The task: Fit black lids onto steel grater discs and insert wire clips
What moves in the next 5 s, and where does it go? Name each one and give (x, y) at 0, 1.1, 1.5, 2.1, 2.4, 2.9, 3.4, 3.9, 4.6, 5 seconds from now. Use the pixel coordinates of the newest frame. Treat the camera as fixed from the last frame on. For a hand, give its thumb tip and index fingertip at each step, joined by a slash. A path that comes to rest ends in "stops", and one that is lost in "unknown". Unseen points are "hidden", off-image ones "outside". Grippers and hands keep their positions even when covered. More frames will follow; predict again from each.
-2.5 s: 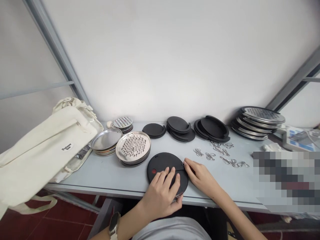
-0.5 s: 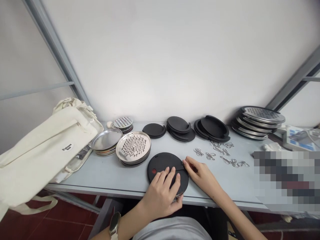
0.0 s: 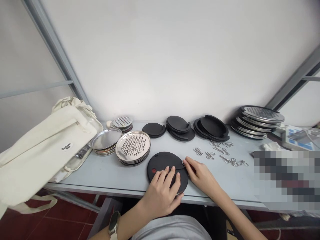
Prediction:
small metal wire clip: (183, 162) (184, 163) (184, 163) (182, 161) (184, 161) (190, 160) (182, 161) (182, 161) (184, 162) (184, 163)
right hand: (185, 162)/(187, 170) (186, 163)/(186, 170) (186, 164)/(186, 171) (184, 161)/(189, 169) (184, 160)/(189, 168) (190, 157)/(188, 160) (186, 159)/(186, 163) (184, 162)/(182, 162) (184, 168)/(184, 165) (184, 168)/(184, 165)

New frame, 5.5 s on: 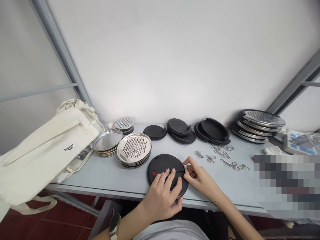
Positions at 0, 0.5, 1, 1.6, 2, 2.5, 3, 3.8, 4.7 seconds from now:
right hand: (185, 171)/(185, 168) (185, 172)/(185, 168) (185, 169)/(187, 170) (189, 163)/(187, 165) (187, 163)/(186, 166) (186, 165)/(188, 171) (187, 163)/(185, 164) (185, 164)/(186, 167) (185, 165)/(190, 168)

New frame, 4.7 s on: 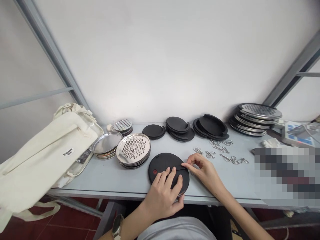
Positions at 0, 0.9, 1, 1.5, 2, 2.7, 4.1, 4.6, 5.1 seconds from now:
small metal wire clip: (182, 165) (183, 162) (185, 162) (184, 162) (186, 164) (186, 164) (187, 164) (189, 160) (187, 159)
right hand: (184, 163)/(189, 166) (186, 161)/(187, 165) (186, 160)/(187, 166) (185, 162)/(185, 166) (187, 169)/(186, 167) (186, 168)/(186, 166) (187, 169)/(186, 165) (190, 161)/(188, 154) (190, 160)/(190, 162)

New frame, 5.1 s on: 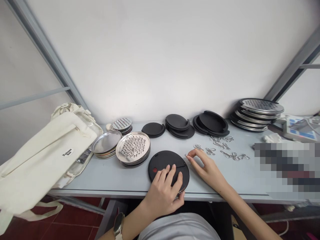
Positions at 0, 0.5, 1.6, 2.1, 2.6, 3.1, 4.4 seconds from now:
right hand: (190, 157)/(190, 160) (185, 160)/(190, 167) (184, 159)/(187, 168) (185, 160)/(190, 167) (187, 162)/(194, 169) stops

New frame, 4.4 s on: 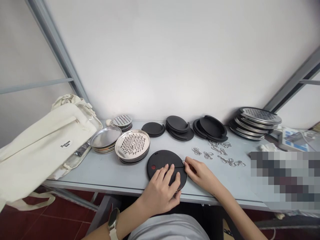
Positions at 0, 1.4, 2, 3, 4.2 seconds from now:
right hand: (185, 164)/(190, 171) (185, 164)/(190, 170) (184, 162)/(188, 168) (184, 162)/(187, 168) (182, 162)/(183, 170)

